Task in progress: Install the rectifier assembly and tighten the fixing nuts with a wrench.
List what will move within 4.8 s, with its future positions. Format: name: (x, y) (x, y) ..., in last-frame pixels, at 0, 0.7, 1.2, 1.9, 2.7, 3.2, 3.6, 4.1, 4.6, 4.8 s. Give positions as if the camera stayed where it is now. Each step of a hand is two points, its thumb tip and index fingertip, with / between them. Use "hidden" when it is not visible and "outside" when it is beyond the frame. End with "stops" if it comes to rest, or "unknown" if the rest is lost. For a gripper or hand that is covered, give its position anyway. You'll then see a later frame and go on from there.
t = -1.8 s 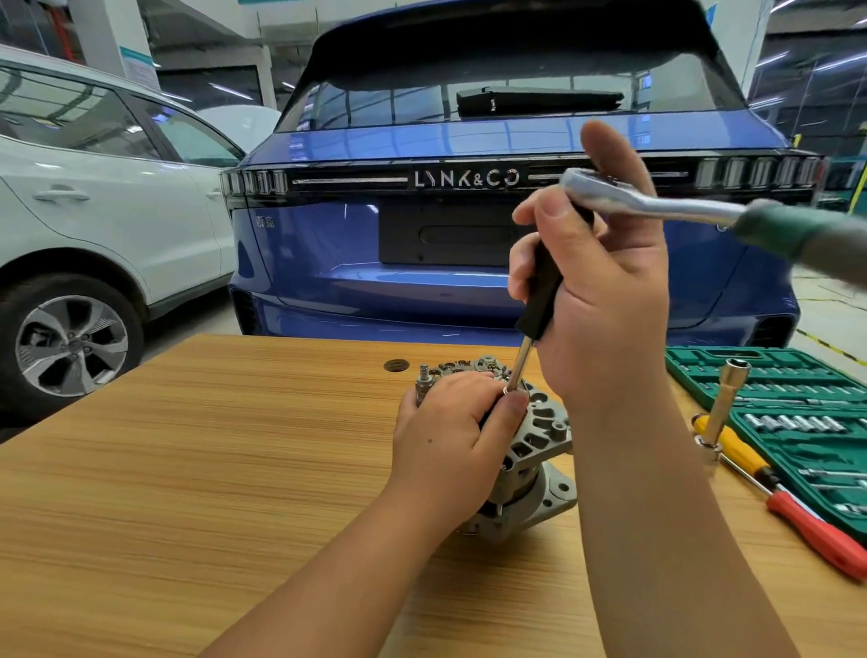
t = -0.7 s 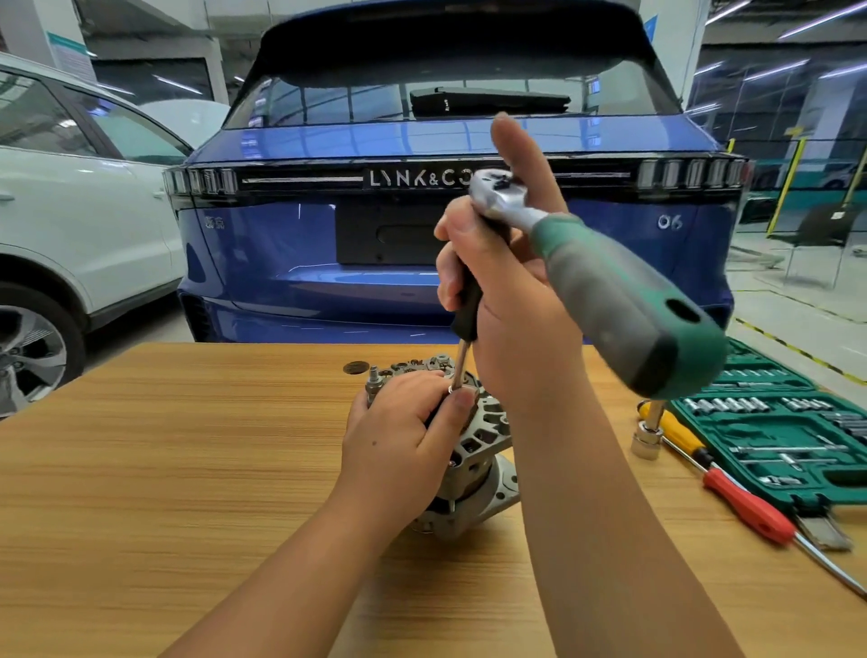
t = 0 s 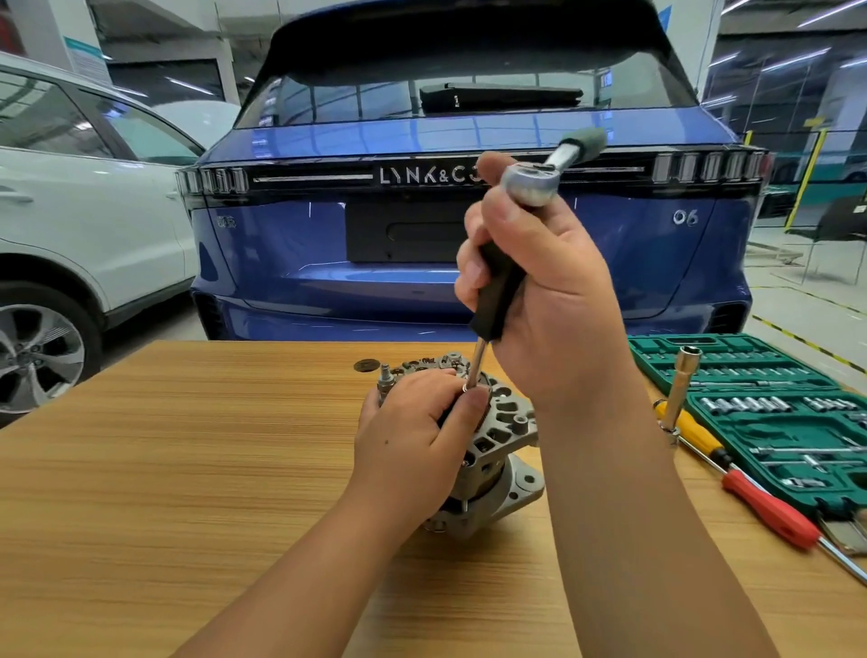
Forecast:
green-handled ratchet wrench with black extension driver: (569, 152) (532, 236) (619, 164) (621, 231) (589, 210) (608, 184) (577, 199) (580, 204) (558, 152) (575, 161)
silver alternator with rectifier assembly: (477, 454) (475, 455) (478, 454) (471, 462) (450, 462) (455, 466) (464, 442) (466, 440) (440, 457) (443, 454)
left hand: (475, 379)/(485, 402) (477, 378)/(478, 417) (474, 381)/(486, 400) (486, 427)/(470, 357) (454, 441)/(404, 358) (463, 438)/(403, 358) (475, 442)/(400, 369) (473, 441)/(397, 371) (451, 344)/(431, 329) (449, 331)/(467, 370)
right hand: (476, 199)/(475, 175) (501, 168)/(471, 150) (484, 198)/(488, 174) (457, 191)/(468, 159) (433, 190)/(439, 161) (440, 160)/(443, 140) (425, 162)/(418, 143) (436, 166)/(428, 148) (449, 148)/(394, 179) (461, 165)/(428, 175)

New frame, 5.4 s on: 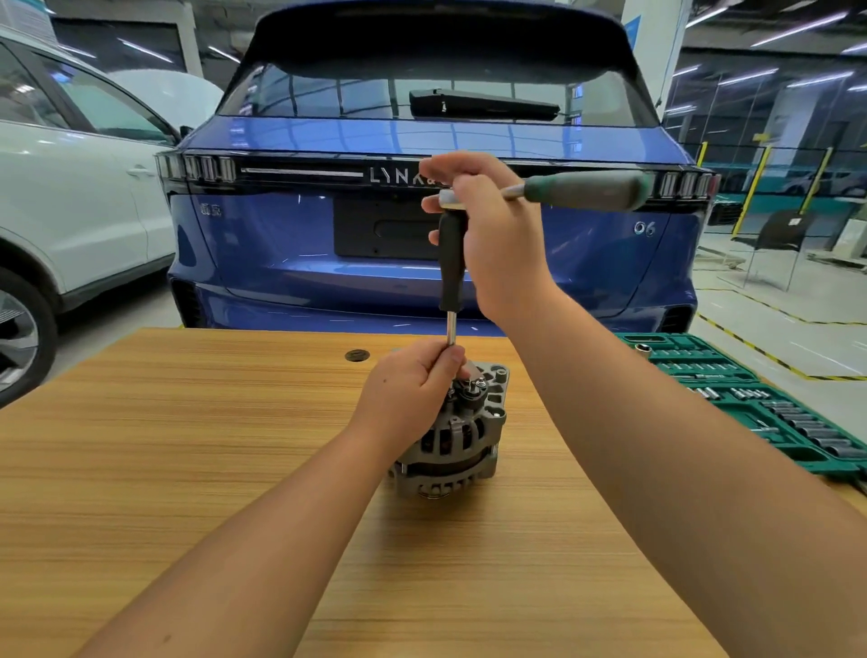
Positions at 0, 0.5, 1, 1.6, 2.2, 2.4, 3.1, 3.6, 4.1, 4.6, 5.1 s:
green-handled ratchet wrench with black extension driver: (531, 189) (346, 194) (461, 202) (397, 194) (464, 202) (544, 196) (367, 188) (557, 196) (383, 204) (403, 177) (414, 200)
left hand: (452, 340)/(469, 368) (458, 341)/(470, 370) (461, 342)/(478, 368) (460, 349)/(470, 378) stops
right hand: (458, 189)/(428, 178) (383, 186)/(413, 219) (451, 187)/(429, 192) (406, 206)/(395, 195) (455, 188)/(436, 188) (452, 186)/(456, 175) (403, 186)/(448, 219) (458, 177)/(457, 179) (399, 210)/(389, 195) (422, 190)/(425, 218) (432, 208)/(430, 212)

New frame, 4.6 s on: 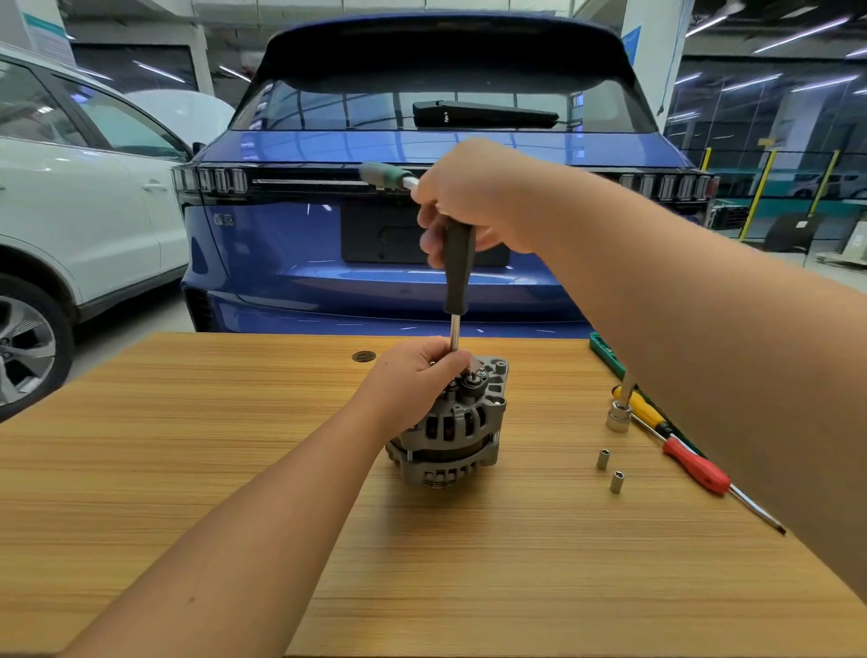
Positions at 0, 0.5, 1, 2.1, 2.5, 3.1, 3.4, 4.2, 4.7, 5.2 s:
green-handled ratchet wrench with black extension driver: (404, 179) (414, 200) (377, 207) (374, 208) (408, 181) (393, 204) (387, 205) (407, 206) (371, 210) (467, 207)
right hand: (422, 190)/(425, 216) (431, 206)/(429, 211) (397, 203)/(391, 219) (400, 212)/(393, 186) (432, 185)/(444, 211) (415, 214)/(411, 208) (405, 205)/(396, 208) (437, 213)/(428, 203) (401, 211)/(387, 191) (455, 188)/(434, 191)

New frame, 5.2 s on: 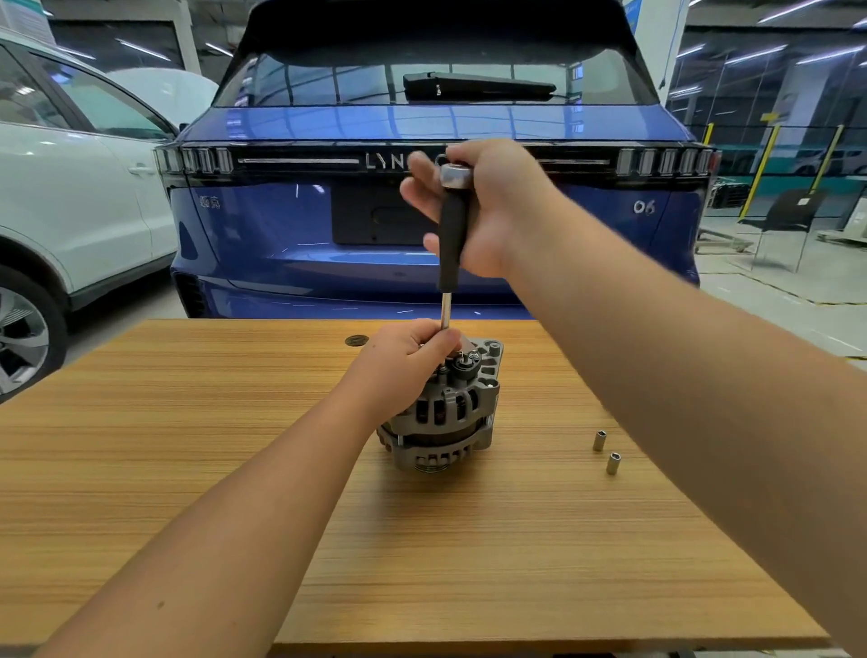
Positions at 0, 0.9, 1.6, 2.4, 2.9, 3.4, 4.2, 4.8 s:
green-handled ratchet wrench with black extension driver: (455, 178) (357, 170) (375, 181) (416, 151) (407, 180) (365, 182) (424, 184) (410, 182)
right hand: (442, 157)/(420, 161) (382, 172)/(423, 214) (410, 189)/(401, 179) (428, 161)/(419, 180) (422, 185)/(409, 178) (391, 178)/(382, 174) (424, 183)/(411, 169) (408, 188)/(393, 152)

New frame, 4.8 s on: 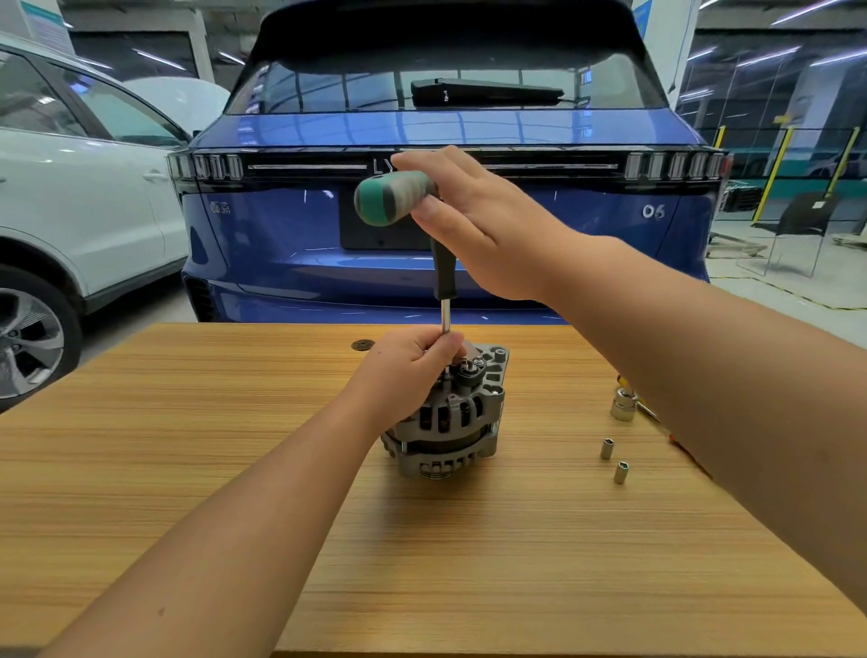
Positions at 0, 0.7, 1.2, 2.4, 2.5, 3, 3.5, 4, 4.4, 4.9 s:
green-handled ratchet wrench with black extension driver: (415, 189) (352, 173) (427, 190) (438, 190) (442, 190) (536, 177) (377, 166) (520, 193) (436, 199) (478, 188)
right hand: (412, 195)/(398, 159) (384, 168)/(454, 201) (386, 150)/(413, 207) (418, 175)/(426, 192) (430, 179)/(436, 191) (477, 190)/(450, 151) (420, 186)/(432, 193) (427, 208)/(429, 158) (459, 173)/(438, 195) (439, 209)/(449, 156)

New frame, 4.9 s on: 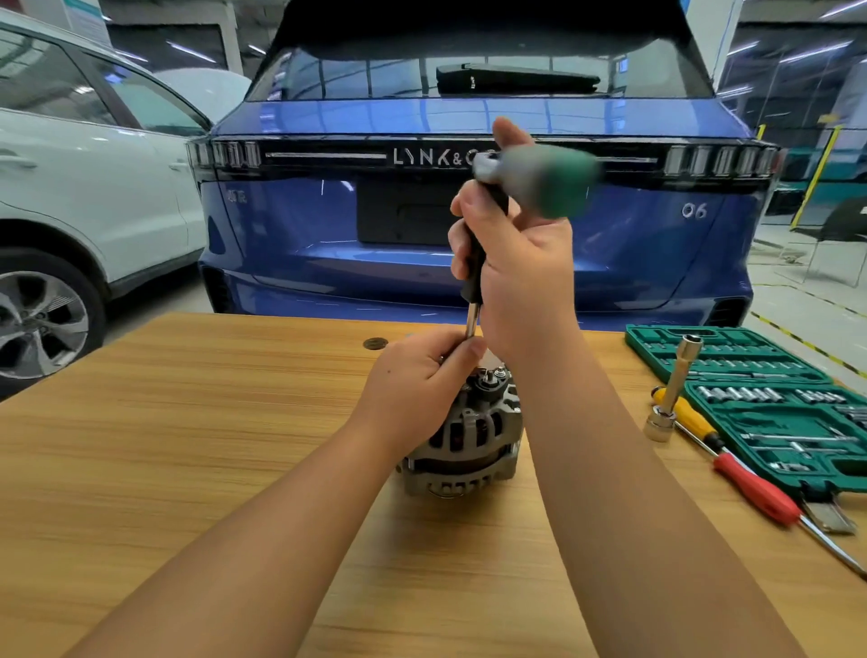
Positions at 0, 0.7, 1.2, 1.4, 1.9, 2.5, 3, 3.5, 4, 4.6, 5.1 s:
green-handled ratchet wrench with black extension driver: (512, 170) (546, 158) (550, 167) (486, 156) (577, 171) (594, 170) (521, 179) (654, 186) (529, 179) (550, 174) (449, 148)
right hand: (464, 194)/(479, 131) (459, 186)/(460, 169) (536, 181)/(482, 146) (509, 157)/(482, 184) (484, 187)/(507, 130) (504, 167)/(501, 195) (523, 196)/(509, 135) (494, 182)/(511, 142) (539, 175)/(510, 129) (484, 189)/(510, 127) (519, 163)/(501, 190)

